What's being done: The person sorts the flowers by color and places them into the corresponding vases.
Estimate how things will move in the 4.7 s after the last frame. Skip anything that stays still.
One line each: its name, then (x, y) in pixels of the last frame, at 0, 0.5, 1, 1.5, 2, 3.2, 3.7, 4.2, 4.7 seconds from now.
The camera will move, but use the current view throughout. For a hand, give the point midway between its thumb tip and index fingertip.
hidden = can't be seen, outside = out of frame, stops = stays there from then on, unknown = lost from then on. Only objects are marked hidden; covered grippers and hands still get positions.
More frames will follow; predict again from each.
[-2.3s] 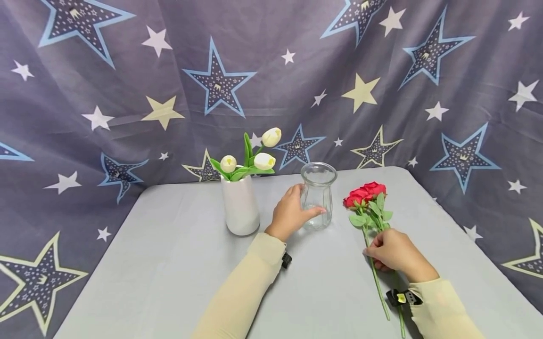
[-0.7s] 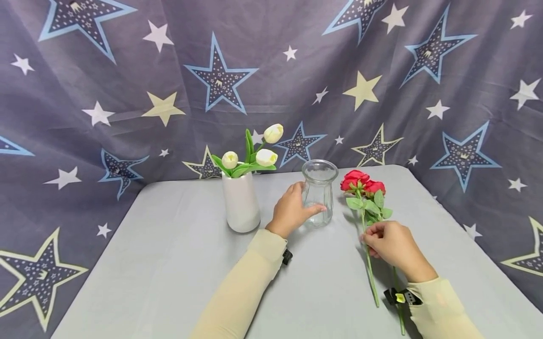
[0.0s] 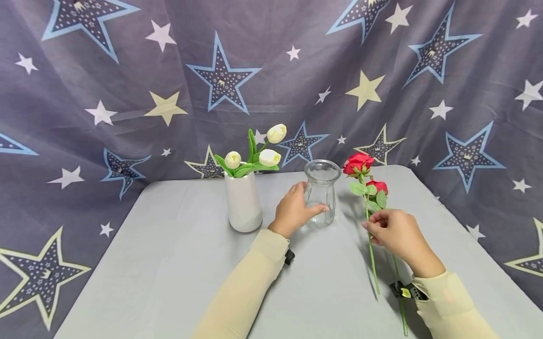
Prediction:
red rose with shorter stem: (367, 201) (368, 185) (369, 172) (363, 156) (361, 142) (415, 120) (431, 122) (423, 129) (403, 136)
right hand: (358, 225) (360, 214) (358, 200) (353, 186) (349, 173) (370, 151) (376, 147) (368, 150) (357, 155)

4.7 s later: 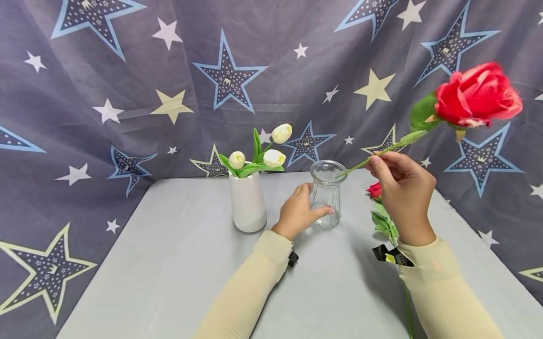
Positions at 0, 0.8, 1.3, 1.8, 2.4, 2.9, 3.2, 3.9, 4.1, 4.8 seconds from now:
red rose with shorter stem: (413, 137) (382, 146) (372, 154) (371, 158) (372, 156) (371, 156) (365, 160) stops
right hand: (364, 157) (346, 167) (339, 172) (336, 174) (337, 173) (339, 171) (338, 179) (336, 173) (336, 172) (341, 177)

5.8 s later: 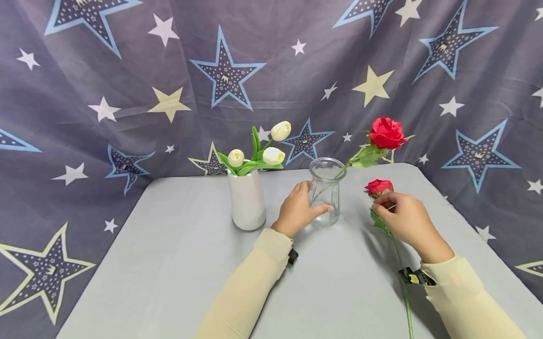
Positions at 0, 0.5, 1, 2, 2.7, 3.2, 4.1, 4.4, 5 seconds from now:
red rose with long leafy stem: (386, 227) (386, 227) (386, 227) (390, 229) (391, 229) (393, 226) (398, 217) (402, 212) (408, 203)
right hand: (365, 205) (374, 220) (381, 234) (387, 247) (388, 248) (388, 242) (391, 233) (393, 229) (400, 220)

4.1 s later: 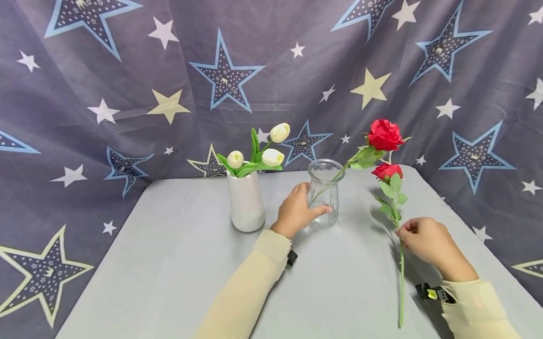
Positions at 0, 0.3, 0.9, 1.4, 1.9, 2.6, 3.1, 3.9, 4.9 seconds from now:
red rose with long leafy stem: (396, 218) (400, 213) (406, 204) (415, 188) (420, 175) (425, 158) (424, 147) (428, 129) (452, 111)
right hand: (389, 234) (391, 230) (398, 221) (403, 208) (406, 198) (407, 187) (405, 181) (397, 171) (396, 153)

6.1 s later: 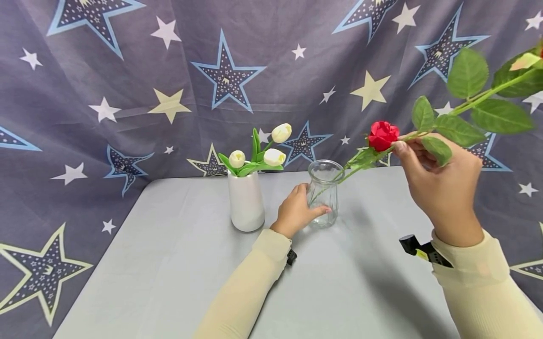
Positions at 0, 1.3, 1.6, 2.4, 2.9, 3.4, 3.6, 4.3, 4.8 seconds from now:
red rose with long leafy stem: (457, 112) (423, 127) (413, 133) (396, 137) (387, 142) (382, 147) (381, 147) (368, 156) (363, 158)
right hand: (393, 142) (365, 155) (360, 158) (347, 161) (342, 165) (340, 169) (339, 169) (332, 178) (330, 178)

